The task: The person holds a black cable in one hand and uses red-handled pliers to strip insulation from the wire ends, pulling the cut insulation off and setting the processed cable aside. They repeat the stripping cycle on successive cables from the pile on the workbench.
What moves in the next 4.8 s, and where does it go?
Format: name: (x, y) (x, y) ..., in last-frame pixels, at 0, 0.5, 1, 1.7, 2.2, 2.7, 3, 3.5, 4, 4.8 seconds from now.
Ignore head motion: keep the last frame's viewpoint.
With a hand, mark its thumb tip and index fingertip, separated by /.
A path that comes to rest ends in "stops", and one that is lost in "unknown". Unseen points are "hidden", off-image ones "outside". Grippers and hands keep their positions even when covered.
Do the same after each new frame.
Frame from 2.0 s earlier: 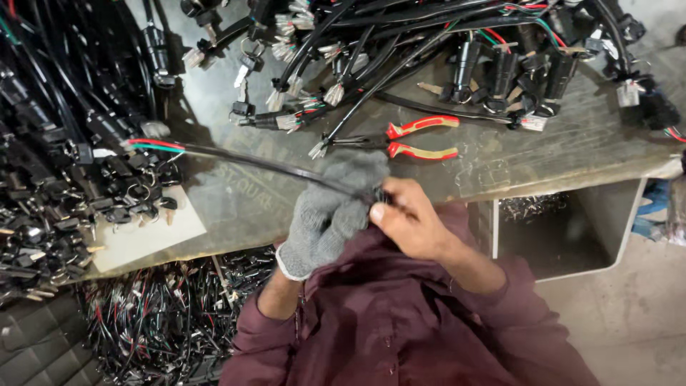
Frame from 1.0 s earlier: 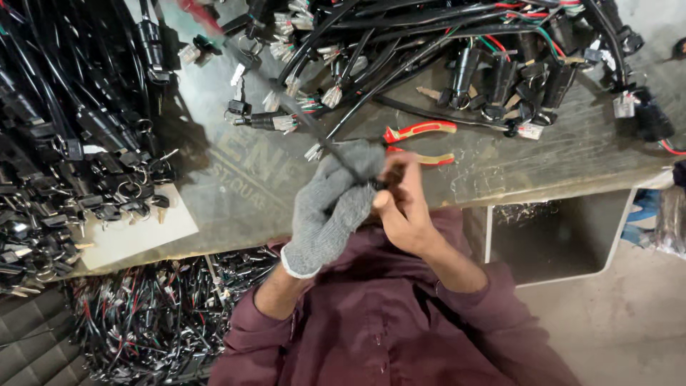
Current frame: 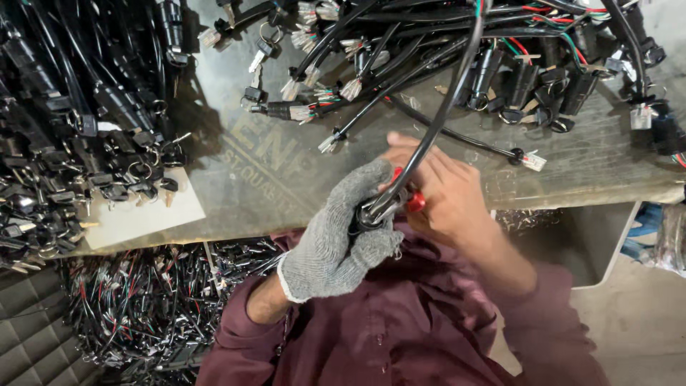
red and yellow handled pliers: (407, 193) (410, 195) (414, 207) (408, 180) (402, 153) (415, 145) stops
black cable with key switch: (431, 134) (413, 131) (440, 133) (462, 160) (118, 80) (75, 111) stops
black cable with key switch: hidden hidden hidden hidden hidden hidden (546, 120) (539, 122) (365, 207) (334, 133)
left hand: (385, 237)/(373, 173) (386, 222)/(365, 167) (376, 219)/(362, 180) (389, 257)/(392, 189) (186, 154)/(110, 116) (367, 180)/(337, 121) (418, 208)/(412, 166) (411, 253)/(424, 236) (379, 225)/(386, 196) (344, 181)/(361, 161)
right hand: (392, 183)/(404, 173) (402, 203)/(411, 181) (404, 213)/(420, 196) (362, 190)/(394, 182) (390, 144)/(410, 90) unknown

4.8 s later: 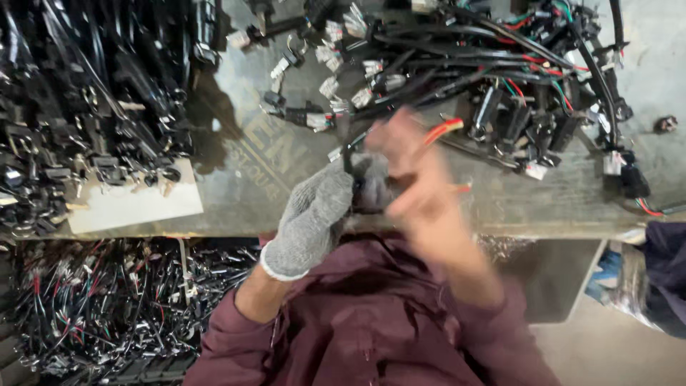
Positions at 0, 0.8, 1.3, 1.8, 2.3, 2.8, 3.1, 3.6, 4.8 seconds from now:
red and yellow handled pliers: (431, 150) (431, 150) (431, 150) (431, 150) (431, 150) (431, 150) (413, 172) (409, 207) (398, 215)
black cable with key switch: (347, 145) (291, 204) (292, 171) (296, 217) (271, 285) (340, 114) (346, 112) (421, 140) (480, 162)
left hand: (352, 190)/(369, 174) (385, 223)/(373, 160) (370, 211)/(365, 164) (386, 228)/(392, 198) (373, 263)/(378, 240) (360, 213)/(366, 185) (347, 210)/(353, 189) (389, 252)/(367, 196) (384, 248)/(364, 194)
right hand: (433, 178)/(435, 124) (392, 219)/(388, 191) (378, 221)/(383, 191) (391, 218)/(371, 208) (367, 262)/(360, 267) (375, 216)/(379, 184) (397, 199)/(411, 152) (392, 210)/(392, 193) (377, 216)/(387, 198)

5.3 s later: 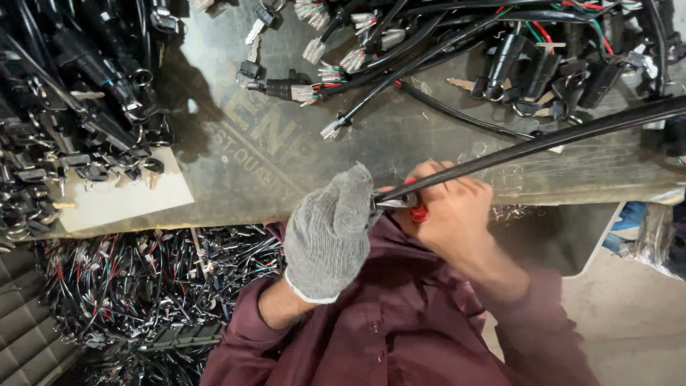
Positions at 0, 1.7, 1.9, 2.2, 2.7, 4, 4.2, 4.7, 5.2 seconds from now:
red and yellow handled pliers: (414, 202) (413, 150) stops
black cable with key switch: (514, 152) (143, 10) stops
black cable with key switch: hidden hidden (616, 40) (472, 112) (346, 231) (338, 132) (298, 191) (242, 184) (264, 147)
left hand: (365, 214)/(358, 175) (386, 181)/(372, 125) (402, 191)/(382, 128) (393, 215)/(402, 189) (306, 187)/(330, 179) (353, 213)/(371, 197) (371, 181)/(367, 165) (374, 202)/(364, 175) (365, 188)/(359, 163)

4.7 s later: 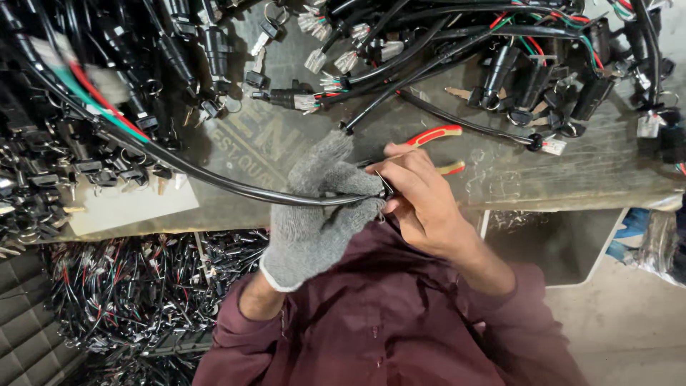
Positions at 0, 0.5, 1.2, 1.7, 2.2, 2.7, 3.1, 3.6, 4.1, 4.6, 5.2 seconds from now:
red and yellow handled pliers: (418, 153) (418, 153) (418, 153) (418, 153) (406, 159) (405, 185) (403, 186) (405, 201) (407, 204) (390, 196) (413, 160)
black cable with key switch: (247, 191) (268, 155) (289, 133) (298, 187) (301, 111) (438, 139) (416, 119) (428, 115) (445, 119) (477, 192) (67, 67)
left hand: (374, 208)/(364, 182) (366, 195)/(360, 170) (378, 213)/(382, 175) (383, 226)/(389, 213) (332, 191)/(325, 165) (344, 215)/(374, 216) (348, 216)/(348, 203) (379, 229)/(356, 179) (368, 210)/(358, 177) (390, 265)/(406, 196) (138, 119)/(64, 57)
right hand: (392, 197)/(382, 167) (384, 198)/(384, 166) (386, 201)/(375, 192) (382, 227)/(360, 202) (382, 198)/(401, 138) (387, 195)/(399, 177) (393, 191)/(396, 169) (392, 204)/(400, 182) (391, 208)/(410, 189) (363, 202)/(389, 188) (441, 105)/(470, 64)

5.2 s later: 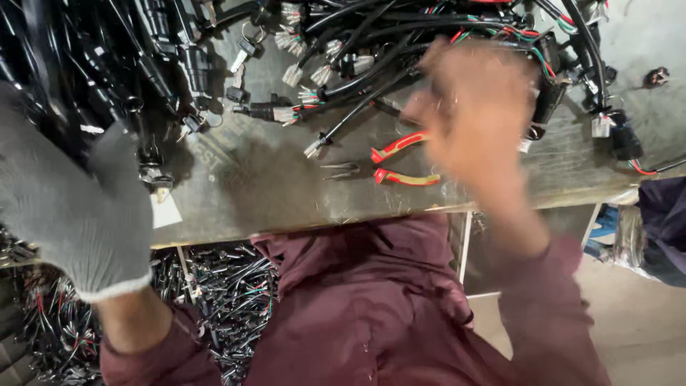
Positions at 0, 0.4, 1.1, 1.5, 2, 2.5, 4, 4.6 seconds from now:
black cable with key switch: hidden (577, 8) (363, 250) (296, 235) (459, 277) (340, 83) (258, 154) (327, 117)
left hand: (119, 134)/(45, 76) (353, 166)/(345, 107) (337, 195)/(353, 205) (239, 233)/(283, 218) (434, 303)/(441, 283) (325, 178)/(330, 144) (348, 210)/(331, 161) (352, 217)/(347, 164)
right hand: (414, 114)/(437, 76) outside (382, 245)/(369, 256) (342, 230)/(351, 223) (623, 272)/(513, 275) (345, 162)/(343, 145) (371, 206)/(365, 177) (368, 217)/(355, 210)

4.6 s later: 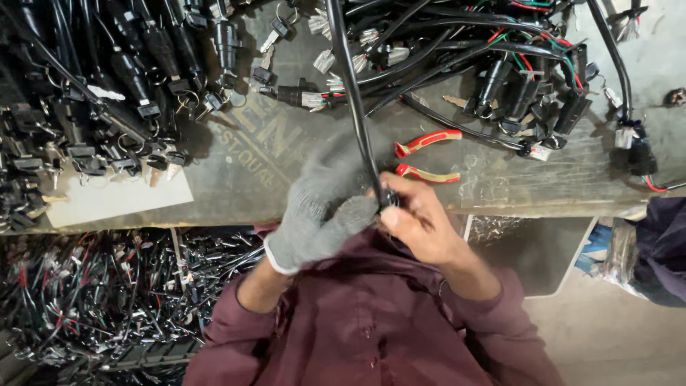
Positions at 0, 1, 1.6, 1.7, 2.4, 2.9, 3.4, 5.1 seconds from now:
red and yellow handled pliers: (413, 160) (413, 160) (417, 188) (389, 182) (395, 195) (398, 205) (391, 216) (403, 158)
black cable with key switch: (355, 107) (331, 98) (437, 133) (454, 154) (421, 137) (426, 133) (440, 124) hidden
left hand: (374, 209)/(374, 156) (361, 200)/(363, 156) (362, 230)/(370, 183) (364, 242)/(359, 180) (369, 249)/(341, 173) (362, 226)/(344, 176) (350, 222)/(348, 181) (380, 205)/(364, 154)
right hand: (384, 212)/(370, 204) (382, 203)/(397, 156) (397, 205)/(399, 181) (386, 196)/(383, 173) (368, 185)/(394, 173) (371, 194)/(394, 179) (376, 221)/(393, 201) outside

